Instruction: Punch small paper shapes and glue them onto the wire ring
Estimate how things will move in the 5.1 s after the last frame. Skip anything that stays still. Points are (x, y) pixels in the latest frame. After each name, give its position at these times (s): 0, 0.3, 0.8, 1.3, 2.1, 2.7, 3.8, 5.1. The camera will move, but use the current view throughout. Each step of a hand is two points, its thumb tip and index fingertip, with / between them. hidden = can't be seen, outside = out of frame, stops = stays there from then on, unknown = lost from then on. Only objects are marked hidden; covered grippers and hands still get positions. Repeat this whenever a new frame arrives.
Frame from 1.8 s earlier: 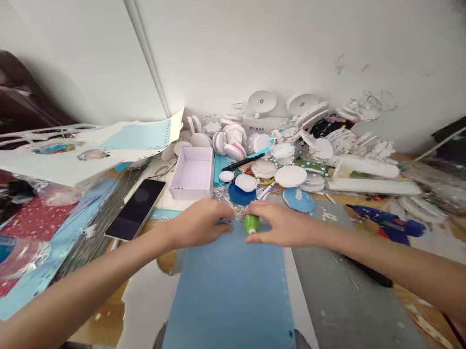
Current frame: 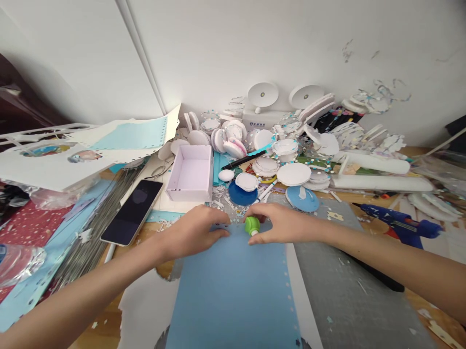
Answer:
green craft punch: (252, 226) (249, 228) (249, 230) (247, 234) (250, 236) (247, 237) (248, 236) (254, 230)
blue punched paper sheet: (234, 288) (235, 290) (235, 292) (229, 302) (230, 300) (227, 308) (221, 308) (216, 302)
left hand: (228, 233)/(228, 236) (229, 233)/(230, 237) (230, 235)/(232, 238) (248, 261)/(233, 236) (231, 238)/(228, 244) (253, 262)/(236, 240) (252, 252)/(237, 238) (236, 245)/(243, 231)
right hand: (250, 245)/(247, 226) (247, 248)/(243, 227) (250, 248)/(243, 231) (249, 246)/(252, 240) (250, 252)/(251, 240) (248, 245)/(254, 242) (249, 243)/(253, 241) (252, 242)/(255, 233)

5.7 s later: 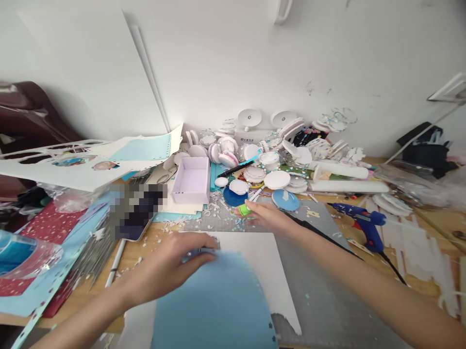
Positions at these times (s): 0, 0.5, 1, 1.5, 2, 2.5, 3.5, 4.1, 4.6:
green craft punch: (244, 208) (274, 217) (280, 224) (286, 231) (292, 239) (290, 240) (288, 243) (207, 161) (175, 147)
blue punched paper sheet: (211, 305) (203, 339) (233, 266) (227, 273) (105, 149) (128, 150) (123, 129) (133, 134) (140, 138)
cream punched paper sheet: hidden hidden hidden hidden hidden hidden (145, 131) (140, 145) (136, 157)
left hand: (212, 253)/(220, 255) (121, 288)/(119, 278) (164, 253)/(165, 241) (163, 269)/(163, 265) (84, 177)/(66, 185) (119, 165)/(121, 165) (128, 129)/(119, 135) unknown
right hand: (245, 201)/(236, 213) (266, 222)/(266, 222) (296, 221)/(270, 230) (275, 232)/(268, 229) (282, 226)/(275, 232) (279, 226)/(275, 234) (276, 226)/(273, 236) (190, 147)/(193, 155) (154, 141)/(156, 146)

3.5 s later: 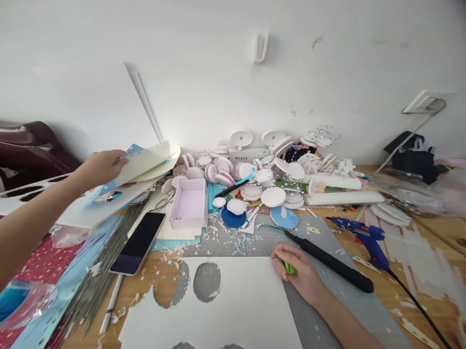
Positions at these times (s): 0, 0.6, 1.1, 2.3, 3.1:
green craft punch: (290, 268) (204, 186) (172, 175) (301, 263) (311, 216)
blue punched paper sheet: (124, 163) (133, 167) (140, 170) (139, 185) (139, 185)
cream punched paper sheet: (144, 162) (140, 176) (135, 189) hidden hidden
wire ring with white disc: (236, 207) (236, 207) (236, 207) (236, 207) (300, 203)
right hand: (276, 249)/(274, 260) (187, 175)/(190, 182) (153, 171)/(154, 176) (283, 262)/(274, 261) (284, 214)/(291, 212)

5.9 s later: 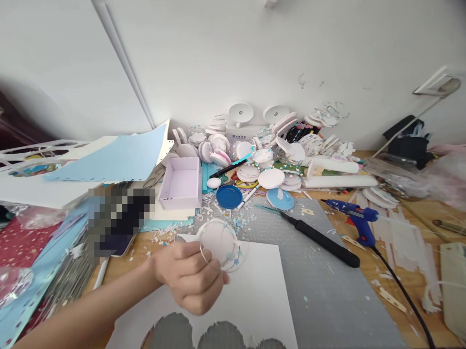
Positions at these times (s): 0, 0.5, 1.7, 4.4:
green craft punch: hidden (357, 300) (309, 206) (309, 206)
wire ring with white disc: (219, 243) (249, 260) (239, 268) (239, 268)
left hand: (224, 269)/(211, 279) (250, 290)/(247, 292) (142, 183)/(142, 169) (143, 217)/(124, 207)

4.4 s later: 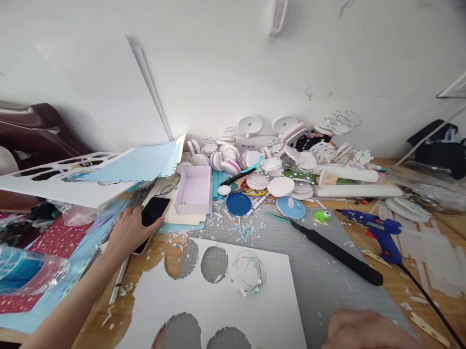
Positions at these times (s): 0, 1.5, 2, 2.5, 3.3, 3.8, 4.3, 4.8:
green craft punch: (322, 215) (322, 215) (322, 215) (322, 215) (322, 215) (313, 202) (292, 211) (269, 222)
cream punched paper sheet: hidden hidden (295, 313) (289, 309) (280, 304) (278, 300) (276, 296) (274, 283)
wire ring with white disc: (248, 271) (248, 271) (248, 271) (279, 241) (330, 199) (326, 201) (322, 202) (322, 202)
left hand: (161, 218)/(145, 209) (182, 278)/(196, 259) (244, 299)/(253, 312) unknown

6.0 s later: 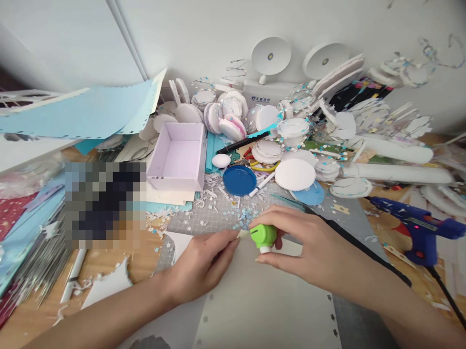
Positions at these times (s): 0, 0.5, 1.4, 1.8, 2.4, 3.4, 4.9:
green craft punch: (264, 237) (260, 239) (255, 246) (249, 247) (249, 239) (242, 253) (247, 241)
cream punched paper sheet: (268, 305) (269, 308) (267, 313) (267, 323) (273, 326) (257, 332) (256, 324)
left hand: (234, 246)/(244, 248) (233, 249)/(246, 245) (233, 250)/(240, 248) (255, 295)/(237, 250) (246, 266)/(226, 264) (248, 279)/(229, 262) (244, 261)/(240, 243)
right hand: (261, 252)/(253, 234) (258, 255)/(252, 238) (253, 259)/(252, 248) (248, 260)/(248, 254) (248, 249)/(245, 239) (241, 264)/(243, 260) (248, 250)/(250, 247)

